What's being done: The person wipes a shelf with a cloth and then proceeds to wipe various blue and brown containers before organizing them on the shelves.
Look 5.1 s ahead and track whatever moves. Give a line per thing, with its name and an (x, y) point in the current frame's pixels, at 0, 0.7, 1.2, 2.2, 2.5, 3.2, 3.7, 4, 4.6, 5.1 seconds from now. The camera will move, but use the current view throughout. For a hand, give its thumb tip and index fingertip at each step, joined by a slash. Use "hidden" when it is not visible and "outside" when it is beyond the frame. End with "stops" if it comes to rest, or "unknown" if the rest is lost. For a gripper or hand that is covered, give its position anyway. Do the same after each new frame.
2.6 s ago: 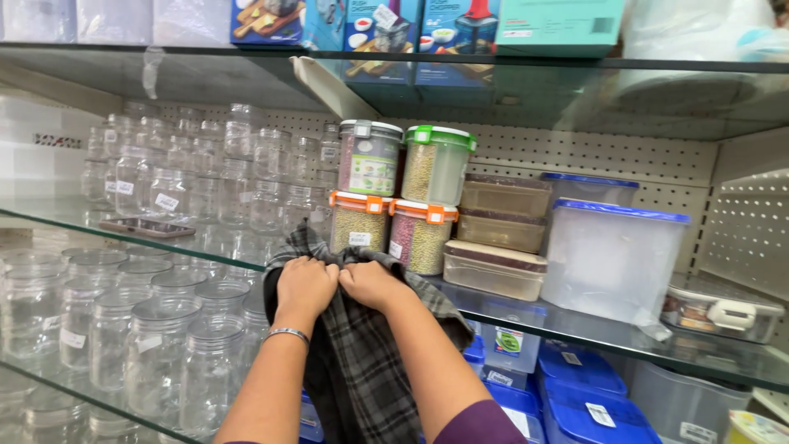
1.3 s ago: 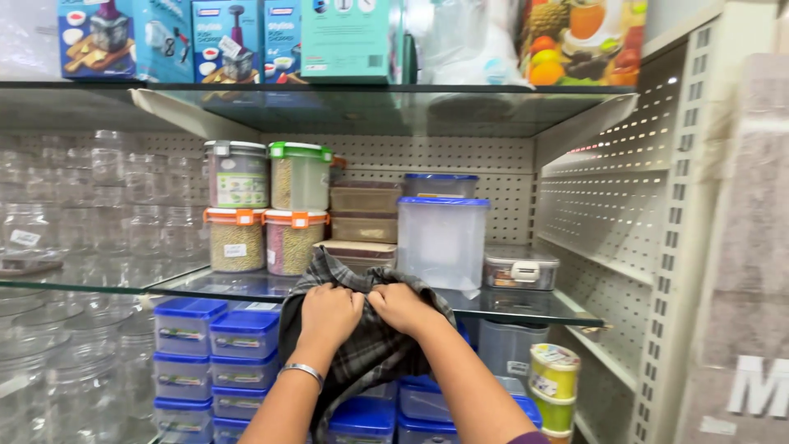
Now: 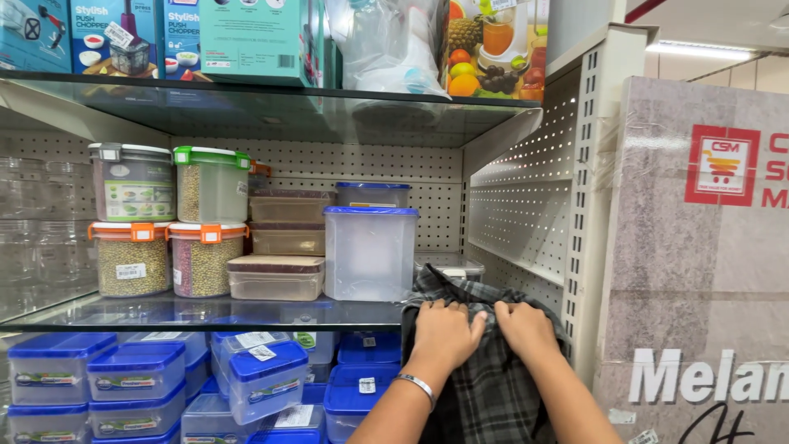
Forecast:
gray plaid cloth: (483, 364) (369, 367) (186, 379) (131, 393) (175, 381) (392, 393) (473, 392) (484, 406) outside outside
left hand: (481, 314)/(460, 314) (354, 316)/(351, 317) (175, 308)/(178, 310) (109, 311)/(101, 325) (167, 319)/(160, 329) (387, 325)/(378, 324) (458, 329)/(456, 321) (461, 329)/(467, 326) (425, 426)/(444, 410) outside
right hand: (502, 304)/(503, 315) (379, 310)/(393, 317) (205, 308)/(229, 318) (125, 329)/(131, 326) (188, 333)/(187, 325) (411, 327)/(407, 313) (492, 324)/(491, 313) (514, 329)/(504, 322) (496, 421)/(488, 400) outside

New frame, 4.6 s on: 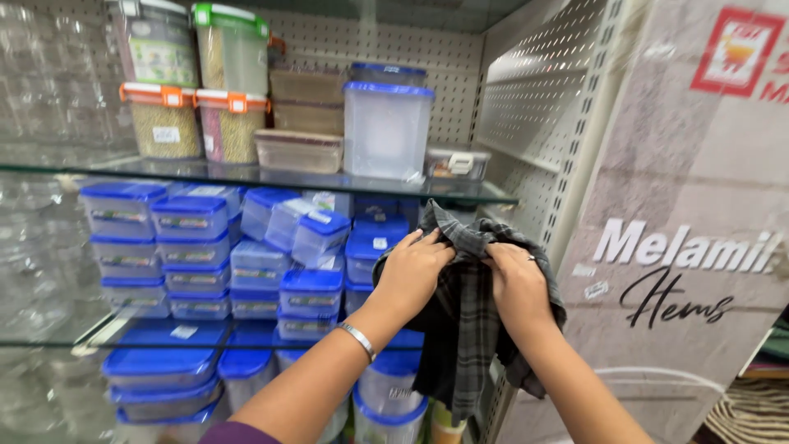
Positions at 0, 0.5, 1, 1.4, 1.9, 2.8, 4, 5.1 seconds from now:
gray plaid cloth: (471, 306) outside outside outside outside outside outside outside
left hand: (437, 262)/(452, 253) (400, 438)/(414, 420) outside outside outside outside outside outside
right hand: (492, 261)/(489, 246) (453, 424)/(446, 407) outside outside outside outside outside outside

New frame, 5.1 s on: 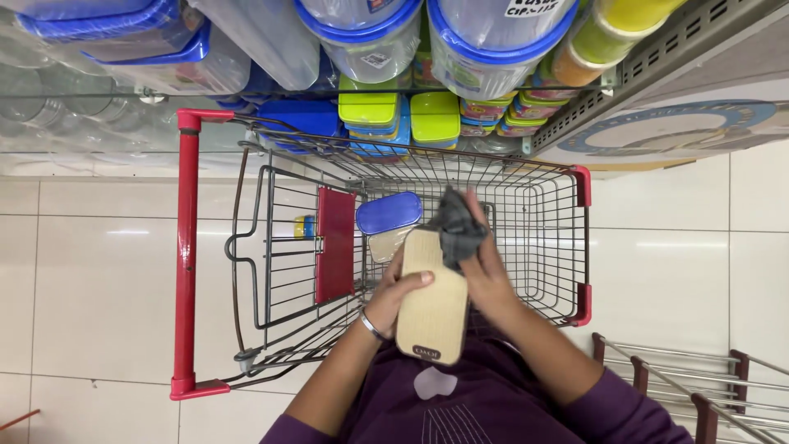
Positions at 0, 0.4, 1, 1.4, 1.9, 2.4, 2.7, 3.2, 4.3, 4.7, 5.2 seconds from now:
gray plaid cloth: (459, 229) (493, 266) (473, 216) (439, 232) (434, 286) (439, 250) (421, 240) (407, 274) (408, 263) (450, 286) (439, 232)
brown container with cream lid: (433, 296) (444, 309) (418, 282) (409, 264) (388, 251) (361, 251) (395, 276) (376, 276) (365, 261) (352, 251) (416, 304)
left hand: (425, 273)/(418, 236) (414, 353)/(414, 287) (424, 304)/(396, 251) (421, 307)/(373, 248) (405, 273)/(347, 235) (345, 270)/(361, 244) (366, 274)/(397, 256) (335, 260)/(372, 235) (365, 275)/(343, 236) (333, 259)/(332, 227) (386, 293)/(399, 261)
right hand: (454, 247)/(471, 196) (497, 284)/(492, 244) (434, 276)/(417, 244) (416, 299)/(400, 276) (439, 241)/(427, 241) (421, 287)/(410, 259) (424, 226)/(403, 173) (407, 266)/(408, 212) (414, 266)/(408, 222) (400, 304)/(397, 255) (420, 251)/(418, 198)

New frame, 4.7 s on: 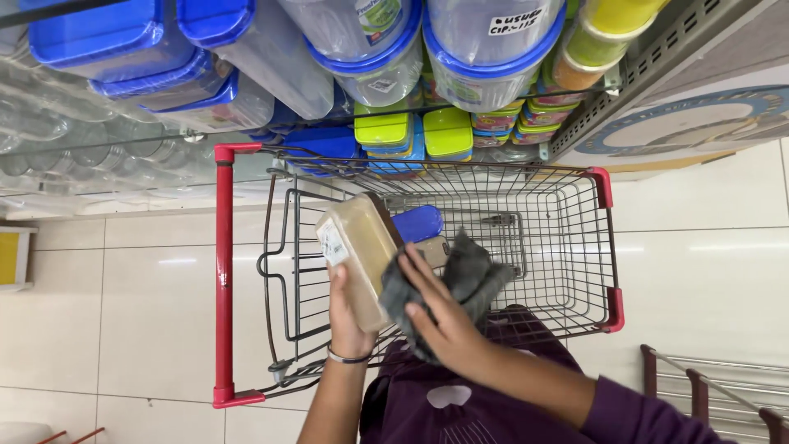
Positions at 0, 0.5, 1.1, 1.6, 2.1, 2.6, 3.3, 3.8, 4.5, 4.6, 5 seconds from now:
gray plaid cloth: (454, 286) (434, 233) (450, 251) (478, 231) (462, 251) stops
brown container with cream lid: (365, 259) (429, 308) (418, 287) (426, 282) (441, 265) (432, 238) (332, 17) hidden hidden hidden hidden
left hand: (345, 266)/(346, 238) (397, 297)/(411, 267) (379, 283)/(409, 274) (379, 280)/(427, 281) (398, 273)/(384, 253) (408, 259)/(377, 230) (272, 107)/(170, 9) unknown
right hand: (408, 305)/(403, 259) (424, 254)/(419, 205) (439, 265)/(432, 228) (464, 296)/(466, 238) (473, 270)/(487, 241) (469, 247)/(489, 208) (453, 51)/outside unknown

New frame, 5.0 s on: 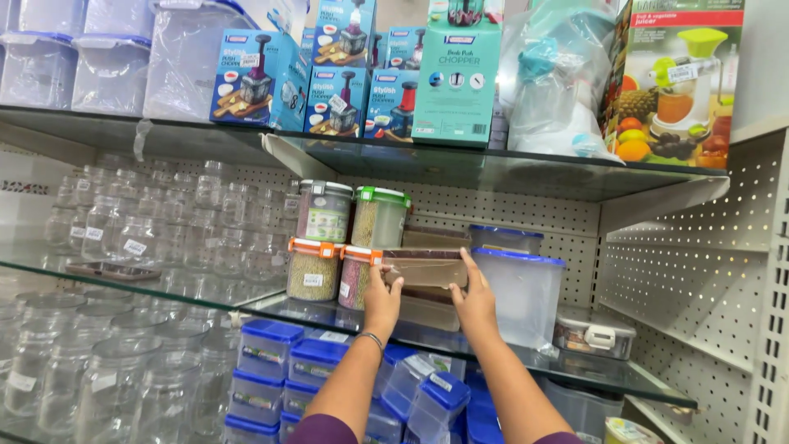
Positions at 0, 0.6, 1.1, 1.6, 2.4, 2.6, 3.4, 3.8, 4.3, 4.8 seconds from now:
left hand: (400, 279)/(387, 269) (409, 285)/(396, 269) (403, 282)/(397, 265) outside outside outside outside outside outside outside
right hand: (451, 286)/(465, 249) (453, 291)/(466, 266) (455, 304)/(457, 281) outside outside outside outside outside outside outside

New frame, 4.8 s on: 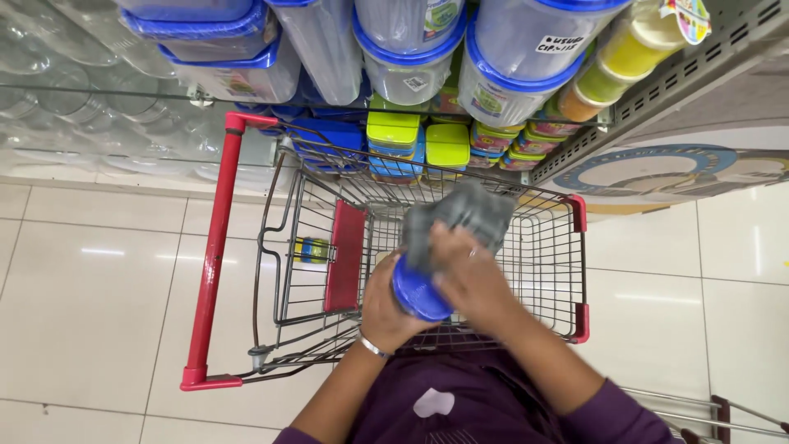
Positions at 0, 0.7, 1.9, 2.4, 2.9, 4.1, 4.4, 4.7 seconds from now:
gray plaid cloth: (459, 224) (482, 216) (458, 263) (495, 277) (505, 224) (530, 261) (494, 243) (466, 257)
clear oblong container with blue lid: (423, 281) (447, 284) (393, 282) (427, 250) (434, 242) (446, 256) (414, 256) (406, 254)
left hand: (448, 311)/(399, 254) (443, 339)/(409, 269) (369, 267)/(402, 250) (362, 262)/(407, 234) (418, 269)/(419, 248) (396, 277)/(425, 264) (388, 249)/(420, 242) (377, 258)/(405, 251)
right hand: (435, 281)/(433, 235) (490, 219)/(472, 236) (434, 331)/(440, 269) (485, 205)/(458, 213) (489, 202)/(472, 206) (516, 213)/(496, 197) (455, 292)/(461, 260) (454, 327)/(434, 279)

